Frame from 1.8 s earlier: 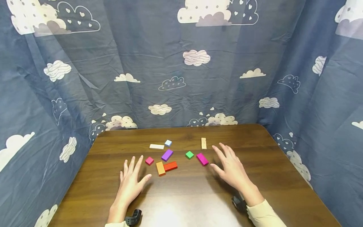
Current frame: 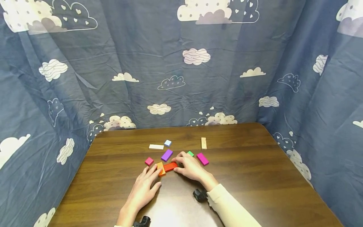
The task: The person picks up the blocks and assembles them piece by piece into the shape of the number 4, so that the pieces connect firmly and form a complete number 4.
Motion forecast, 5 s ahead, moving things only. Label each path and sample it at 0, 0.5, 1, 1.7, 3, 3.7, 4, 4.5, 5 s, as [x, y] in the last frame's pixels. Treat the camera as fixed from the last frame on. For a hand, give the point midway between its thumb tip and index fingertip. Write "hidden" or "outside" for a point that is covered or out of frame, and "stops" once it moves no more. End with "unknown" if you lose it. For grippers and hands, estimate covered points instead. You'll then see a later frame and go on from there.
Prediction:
red rectangular block: [171, 166] [171, 167] [171, 167] [170, 164] [180, 173] [180, 181] stops
left hand: [167, 175] [166, 176] [167, 176] [168, 177] [169, 175] [175, 173] [178, 175] [182, 181] [182, 182]
right hand: [178, 164] [179, 165] [179, 166] [177, 161] [186, 166] [184, 173] stops

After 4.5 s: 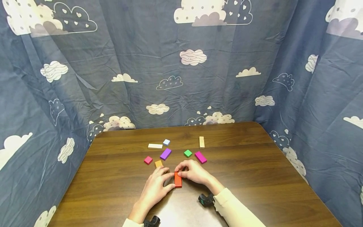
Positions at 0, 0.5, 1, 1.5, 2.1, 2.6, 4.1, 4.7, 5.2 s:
right hand: [183, 172] [182, 172] [182, 172] [187, 158] [200, 151] [203, 154] [205, 157] [206, 155] [204, 153]

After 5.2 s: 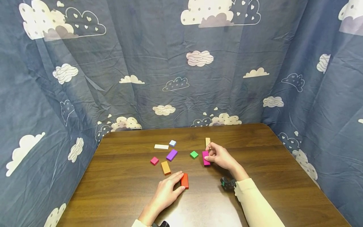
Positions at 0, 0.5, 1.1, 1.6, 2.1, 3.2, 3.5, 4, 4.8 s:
magenta rectangular block: [206, 158] [201, 158] [192, 162] [188, 164] [185, 166] stops
right hand: [211, 154] [206, 155] [196, 158] [192, 160] [190, 162] [189, 165] [189, 165] [189, 165] [190, 161]

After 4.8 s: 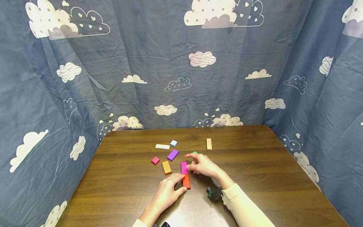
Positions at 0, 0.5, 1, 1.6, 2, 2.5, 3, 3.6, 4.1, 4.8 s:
green square block: [195, 153] [195, 153] [195, 153] [195, 155] [194, 155] [195, 156] [194, 155] [190, 155] [185, 157] [183, 159]
right hand: [191, 161] [198, 151] [199, 152] [199, 153] [200, 155] [200, 156] [200, 156] [196, 156] [192, 158] [190, 159]

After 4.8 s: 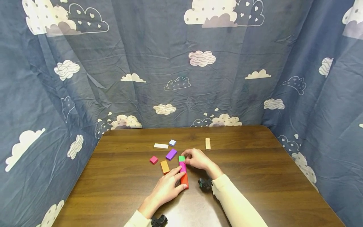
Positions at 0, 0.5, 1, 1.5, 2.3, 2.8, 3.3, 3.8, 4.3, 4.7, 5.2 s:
purple rectangular block: [171, 154] [171, 154] [171, 154] [171, 154] [171, 154] [171, 154] [171, 155] [172, 154] [171, 155] [172, 152] [180, 151]
right hand: [189, 159] [188, 158] [188, 158] [188, 157] [182, 150] [178, 150] [177, 153] [177, 153] [177, 154] [179, 151] [186, 149]

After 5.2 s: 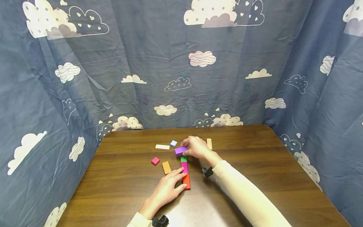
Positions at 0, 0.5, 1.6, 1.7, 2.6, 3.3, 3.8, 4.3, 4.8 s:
purple rectangular block: [181, 151] [187, 152] [194, 157] stops
left hand: [192, 178] [192, 178] [191, 178] [191, 178] [191, 178] [191, 178] [191, 177] [190, 174] [178, 167]
right hand: [188, 150] [193, 152] [200, 158] stops

